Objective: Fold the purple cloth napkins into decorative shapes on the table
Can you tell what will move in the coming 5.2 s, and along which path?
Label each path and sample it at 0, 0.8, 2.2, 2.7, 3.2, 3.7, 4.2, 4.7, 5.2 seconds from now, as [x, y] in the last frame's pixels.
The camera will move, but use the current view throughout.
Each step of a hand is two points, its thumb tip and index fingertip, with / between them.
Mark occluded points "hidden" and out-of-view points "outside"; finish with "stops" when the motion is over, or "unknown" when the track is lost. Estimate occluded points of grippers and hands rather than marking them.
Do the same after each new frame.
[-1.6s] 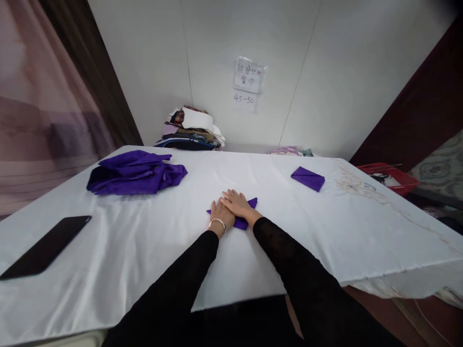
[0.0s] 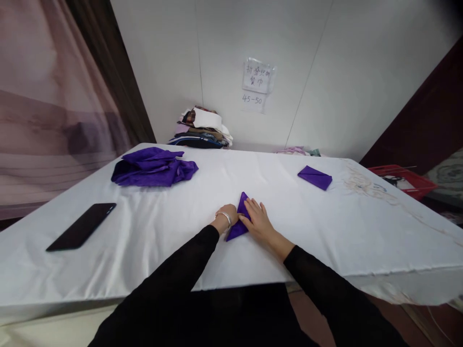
purple napkin folded into a triangle: [240, 218] [239, 229] [246, 216] [241, 202] [241, 208] [236, 210] stops
left hand: [242, 215]/[235, 216] [255, 205]/[251, 197] [248, 197]/[241, 194] [245, 183]/[242, 184] [234, 196]/[237, 199] [229, 193]/[228, 192] stops
right hand: [242, 217]/[244, 202] [239, 218]/[240, 202] [262, 223]/[270, 207] [250, 205]/[254, 196] [246, 206]/[245, 201] [241, 205]/[241, 197] [240, 203]/[243, 192] [241, 200]/[243, 203] [242, 200]/[243, 199]

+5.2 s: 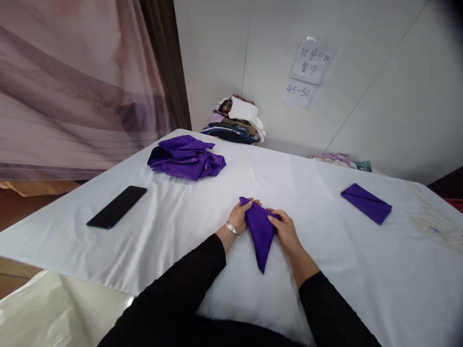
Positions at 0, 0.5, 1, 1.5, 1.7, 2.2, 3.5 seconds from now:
purple napkin folded into a triangle: [260, 228] [257, 225] [262, 217] [265, 218] [267, 223] [271, 245] [313, 272]
left hand: [254, 201]/[252, 200] [249, 196]/[250, 196] [249, 197]/[246, 192] [252, 198]/[248, 192] [258, 202]/[254, 192] [268, 211]/[265, 196] [296, 227]/[289, 216]
right hand: [269, 216]/[271, 213] [266, 219]/[274, 205] [275, 212]/[283, 201] [274, 213]/[279, 199] [273, 214]/[277, 198] [271, 229]/[266, 219] [328, 267]/[321, 250]

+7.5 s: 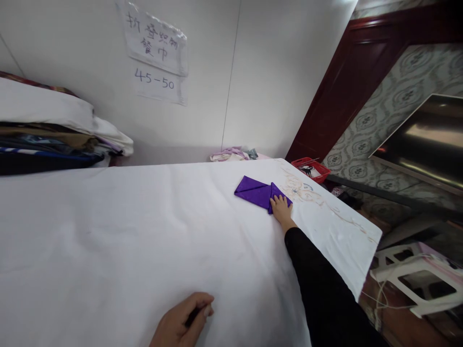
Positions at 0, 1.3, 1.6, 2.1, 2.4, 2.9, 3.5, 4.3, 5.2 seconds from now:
left hand: [210, 307]/[214, 308] outside unknown
right hand: [273, 201]/[272, 197] outside outside outside outside outside outside/[113, 308] outside outside/[131, 307]

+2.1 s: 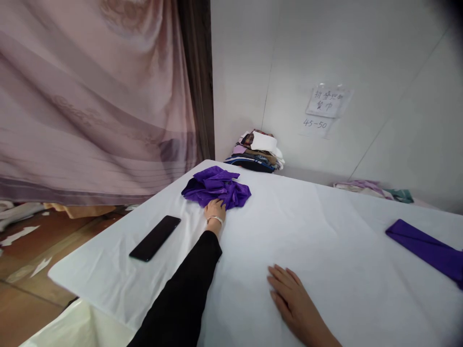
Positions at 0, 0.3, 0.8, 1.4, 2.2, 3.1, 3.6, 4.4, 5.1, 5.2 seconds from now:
square purple cloth napkin: [216, 197] [216, 200] [253, 226] [290, 268] [285, 276] [281, 261] [283, 258] [285, 260] [295, 250] [305, 256]
left hand: [224, 204]/[225, 202] [221, 206]/[224, 206] [258, 238]/[262, 240] [285, 264]/[283, 259] [304, 271]/[297, 270] [255, 243]/[245, 252] [254, 239]/[252, 240] [263, 250]/[261, 245] [237, 232]/[240, 238] [241, 234]/[242, 239]
right hand: [275, 294]/[266, 278] [275, 294]/[266, 278] [282, 281]/[280, 256] [311, 261]/[316, 243] [308, 268]/[312, 240] [331, 266]/[331, 248] [293, 281]/[287, 269] [266, 246]/[265, 240] [370, 246]/[371, 244] [396, 261]/[396, 257]

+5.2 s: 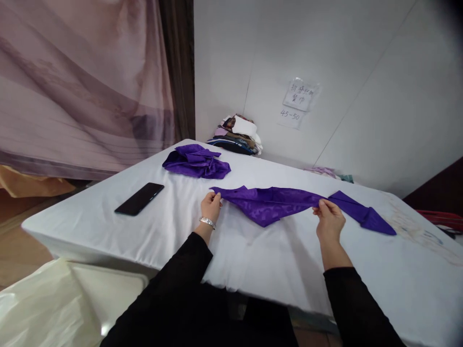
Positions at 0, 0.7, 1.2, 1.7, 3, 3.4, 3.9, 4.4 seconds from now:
square purple cloth napkin: [266, 204] [279, 212] [279, 171] [273, 197] [286, 181] [268, 218] [268, 218] [266, 205]
left hand: [219, 194]/[220, 199] [246, 228]/[256, 226] [232, 136]/[233, 135] [203, 187]/[215, 182] [210, 167]/[211, 163] [204, 224]/[206, 220] [207, 221]/[207, 218] [231, 178]/[228, 178]
right hand: [320, 201]/[322, 200] [338, 241]/[341, 228] [343, 173]/[345, 172] [351, 249]/[350, 242] [377, 234]/[380, 228] [346, 274]/[342, 273] [346, 265]/[343, 266] [316, 201]/[320, 203]

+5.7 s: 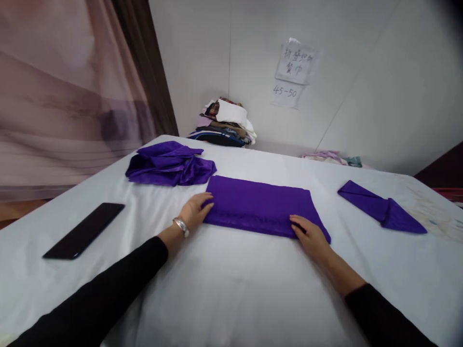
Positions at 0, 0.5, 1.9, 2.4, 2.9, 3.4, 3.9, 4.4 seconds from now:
square purple cloth napkin: [261, 206] [262, 208] [251, 233] [251, 230] [249, 231] [253, 229] [252, 230] [246, 229]
left hand: [212, 204]/[214, 199] [205, 223]/[208, 213] [181, 247]/[178, 253] [200, 208]/[195, 213] [204, 201]/[202, 203] [202, 198]/[201, 200] [202, 200]/[199, 202] [231, 226]/[232, 211]
right hand: [294, 226]/[288, 219] [302, 241]/[298, 231] [337, 257]/[332, 247] [316, 219]/[317, 210] [313, 212]/[312, 213] [312, 206]/[311, 209] [311, 208]/[310, 209] [251, 233]/[252, 216]

